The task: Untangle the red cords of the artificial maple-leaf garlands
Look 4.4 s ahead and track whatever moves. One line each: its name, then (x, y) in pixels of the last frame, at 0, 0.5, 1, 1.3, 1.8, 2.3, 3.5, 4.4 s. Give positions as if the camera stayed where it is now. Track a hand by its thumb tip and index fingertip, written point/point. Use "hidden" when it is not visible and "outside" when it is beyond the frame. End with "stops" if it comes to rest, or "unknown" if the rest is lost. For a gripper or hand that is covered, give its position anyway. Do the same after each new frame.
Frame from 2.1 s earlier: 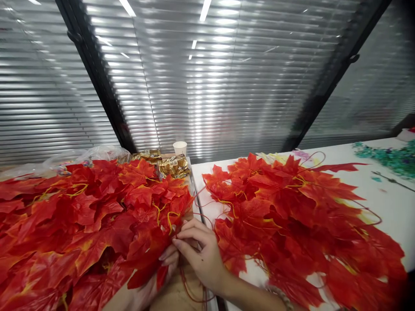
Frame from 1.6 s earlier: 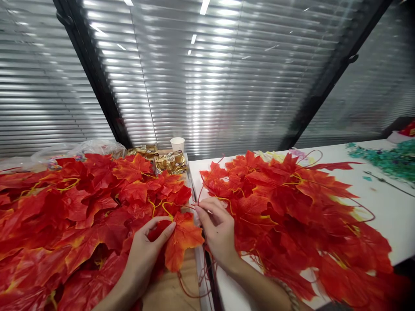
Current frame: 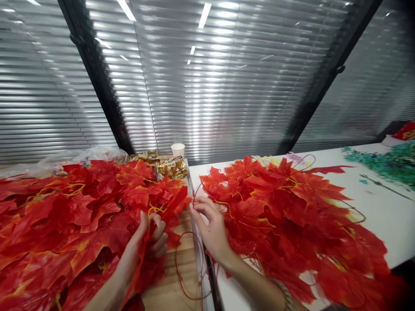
thin red cord: (188, 268) (192, 279) (195, 280) (195, 281) (195, 284) (195, 285) stops
red-orange artificial maple leaf: (148, 263) (166, 269) (169, 277) (170, 279) (171, 278) (171, 271) (171, 268) (169, 272)
yellow-stemmed red maple leaf: hidden hidden hidden hidden hidden (151, 296) (151, 206) (151, 210)
left hand: (147, 211)/(156, 226) (173, 229)/(180, 220) (178, 235)/(186, 220) (177, 234)/(185, 219) (175, 235)/(182, 229) (172, 225)/(182, 227) (178, 229)/(181, 244) (176, 231)/(179, 244)
right hand: (195, 210)/(191, 212) (191, 219)/(185, 221) (185, 225)/(178, 225) (185, 226)/(178, 228) (183, 227)/(178, 230) (183, 228)/(177, 229) (186, 226)/(181, 229) (181, 228)/(175, 229)

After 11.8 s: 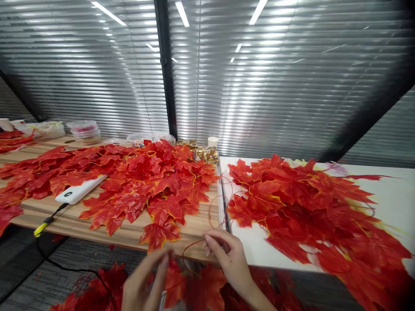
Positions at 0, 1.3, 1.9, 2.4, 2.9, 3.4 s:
thin red cord: (198, 242) (205, 218) (198, 197) (212, 201) (216, 198) (214, 197)
yellow-stemmed red maple leaf: (174, 282) (180, 268) hidden hidden hidden hidden
red artificial maple leaf: hidden (184, 181) (186, 181) (191, 187) (196, 180) (192, 188)
left hand: (161, 248)/(165, 236) (176, 180)/(179, 182) (181, 178)/(184, 180) (192, 173)/(197, 170) (199, 156)/(197, 154) (191, 170)/(187, 164)
right hand: (208, 238)/(202, 239) (212, 214)/(208, 214) (196, 187)/(194, 186) (208, 181)/(206, 179) (212, 176)/(210, 174) (212, 175)/(210, 173)

